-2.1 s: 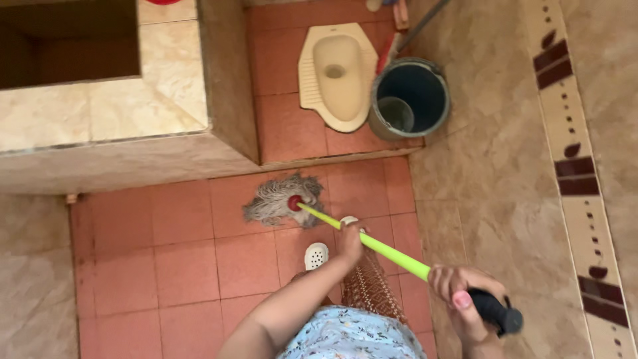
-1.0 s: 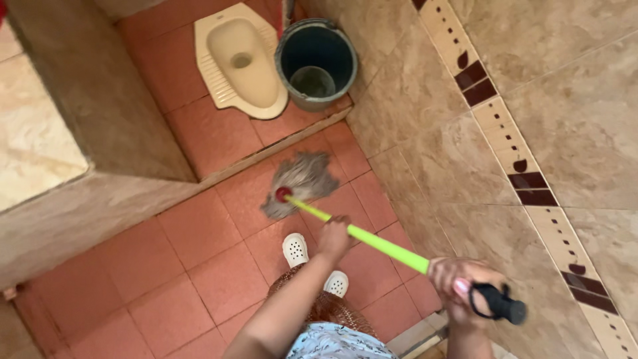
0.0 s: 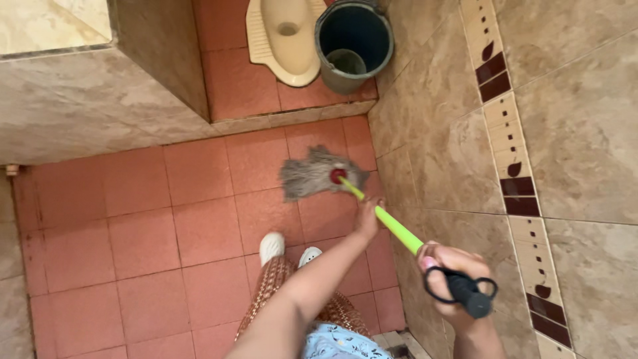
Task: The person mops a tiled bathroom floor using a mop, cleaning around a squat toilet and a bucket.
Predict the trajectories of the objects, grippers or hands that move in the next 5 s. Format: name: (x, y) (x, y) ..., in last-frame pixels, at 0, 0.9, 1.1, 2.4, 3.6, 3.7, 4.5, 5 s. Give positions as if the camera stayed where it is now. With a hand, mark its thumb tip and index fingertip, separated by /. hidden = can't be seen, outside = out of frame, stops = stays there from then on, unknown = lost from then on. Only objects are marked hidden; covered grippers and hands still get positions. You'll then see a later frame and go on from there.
string mop with lime green handle: (383, 215) (336, 247) (303, 259) (378, 298) (337, 210) (338, 213) outside outside
left hand: (382, 202)/(383, 203) (328, 244)/(328, 244) (300, 253)/(301, 251) (363, 285)/(364, 282) (337, 187)/(338, 186) (342, 192)/(345, 195) outside/(387, 354) outside
right hand: (427, 258)/(432, 272) (422, 299)/(434, 301) (373, 295)/(385, 300) outside (298, 266)/(301, 275) (301, 266)/(304, 280) outside outside

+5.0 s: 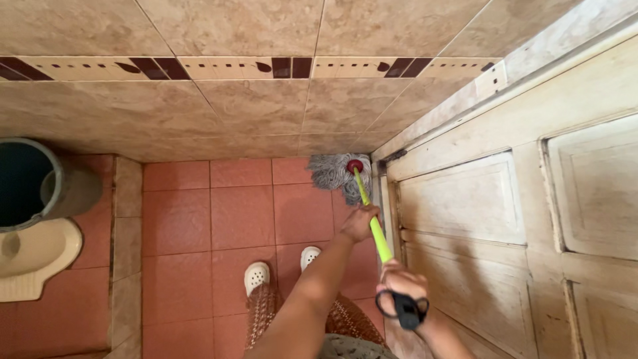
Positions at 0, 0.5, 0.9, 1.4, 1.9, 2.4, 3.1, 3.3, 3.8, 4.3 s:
string mop with lime green handle: (376, 227) (314, 229) (219, 231) (192, 254) (261, 261) (257, 284) (180, 278) (225, 274) (333, 270) (350, 279)
left hand: (376, 225)/(377, 221) (313, 223)/(314, 218) (226, 220)/(226, 216) (205, 234)/(208, 229) (291, 238)/(290, 239) (274, 274)/(274, 265) (200, 258)/(202, 255) (244, 254)/(243, 248) (347, 253)/(347, 254) (346, 266)/(349, 263)
right hand: (377, 287)/(388, 298) (358, 289)/(362, 289) (243, 278)/(250, 279) (194, 316)/(207, 319) (209, 339)/(218, 342) outside (172, 331)/(196, 325) (221, 327)/(240, 329) (305, 331)/(314, 339) (362, 353)/(370, 354)

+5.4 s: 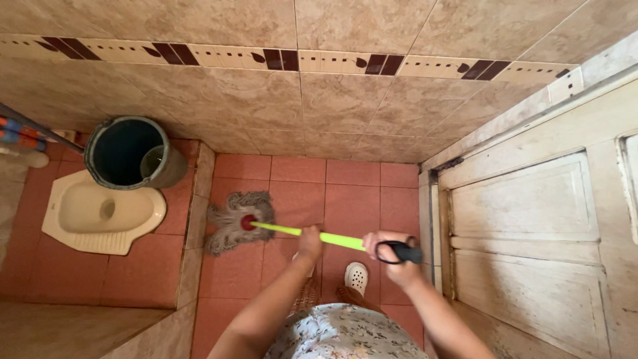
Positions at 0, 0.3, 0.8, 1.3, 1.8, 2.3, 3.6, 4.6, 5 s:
string mop with lime green handle: (327, 237) (374, 247) (406, 253) (394, 263) (296, 245) (296, 247) (445, 279) (282, 278) (318, 284)
left hand: (317, 233)/(318, 228) (369, 241)/(377, 243) (409, 270)/(415, 259) (388, 265)/(387, 260) (298, 248)/(288, 245) (291, 241)/(292, 237) (434, 279)/(433, 275) (278, 266)/(274, 263) (308, 262)/(315, 275)
right hand: (379, 244)/(380, 258) (416, 268)/(421, 279) (385, 275)/(393, 277) (432, 314)/(446, 323) (339, 270)/(345, 275) (342, 259)/(344, 271) (478, 328)/(489, 334) (325, 299)/(329, 307) (365, 315)/(366, 325)

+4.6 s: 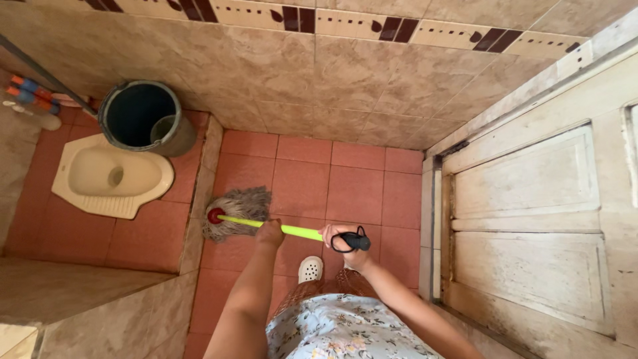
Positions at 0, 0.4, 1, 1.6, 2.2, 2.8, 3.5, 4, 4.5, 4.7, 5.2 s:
string mop with lime green handle: (289, 229) (325, 234) (380, 242) (388, 255) (283, 246) (367, 266) (425, 294) (349, 269) (292, 266) (317, 263) (382, 279)
left hand: (284, 226)/(280, 224) (314, 223)/(319, 237) (368, 234)/(372, 238) (390, 259)/(388, 245) (283, 248)/(281, 241) (365, 256)/(369, 254) (426, 296)/(425, 288) (347, 270)/(339, 266) (289, 258)/(288, 253) (311, 259)/(314, 253) (384, 269)/(387, 268)
right hand: (333, 237)/(336, 246) (372, 245)/(372, 256) (334, 251)/(339, 258) (437, 301)/(434, 305) (343, 257)/(345, 269) (408, 293)/(408, 312) (419, 331)/(422, 336) (429, 305)/(424, 314) (345, 282)/(347, 296) (374, 283)/(376, 301) (391, 315)/(391, 320)

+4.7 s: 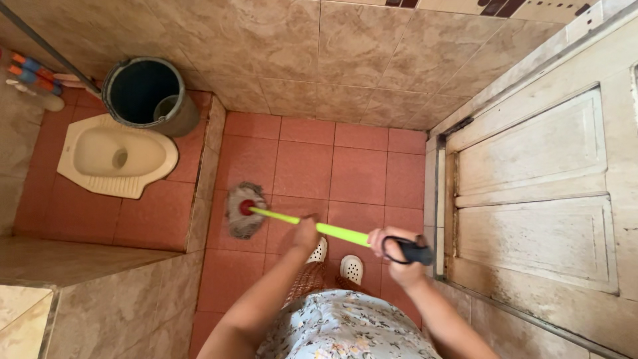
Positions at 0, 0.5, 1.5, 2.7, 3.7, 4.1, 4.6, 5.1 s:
string mop with lime green handle: (324, 228) (388, 240) (312, 233) (443, 242) (453, 267) (380, 256) (284, 256) (271, 275)
left hand: (316, 229)/(319, 224) (389, 236)/(392, 235) (309, 228)/(304, 228) (431, 238)/(432, 235) (438, 268)/(438, 257) (373, 255)/(372, 244) (285, 253)/(280, 247) (271, 263)/(273, 259)
right hand: (383, 236)/(384, 254) (400, 262)/(400, 267) (370, 249)/(369, 257) (509, 260)/(504, 270) (539, 320)/(540, 329) (466, 295)/(465, 304) (334, 268)/(340, 280) (302, 303)/(305, 316)

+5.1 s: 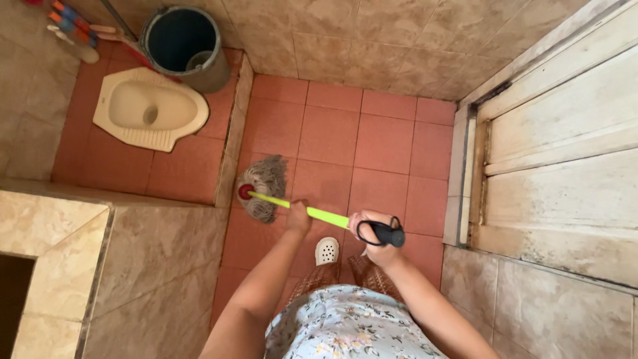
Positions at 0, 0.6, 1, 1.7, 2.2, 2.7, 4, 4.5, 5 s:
string mop with lime green handle: (314, 212) (395, 232) (454, 232) (479, 238) (457, 249) (364, 242) (411, 270) (493, 285) (517, 299)
left hand: (307, 212)/(309, 209) (387, 231)/(388, 228) (441, 233)/(446, 230) (466, 245)/(473, 240) (440, 253)/(437, 248) (357, 246)/(348, 244) (397, 257)/(399, 255) (474, 271)/(477, 271) (506, 293)/(499, 284)
right hand: (358, 221)/(361, 235) (450, 250)/(449, 261) (499, 247)/(499, 255) (493, 257)/(493, 258) (531, 290)/(535, 299) (445, 268)/(442, 277) (485, 299)/(486, 318) (576, 319)/(574, 333) (566, 331)/(573, 343)

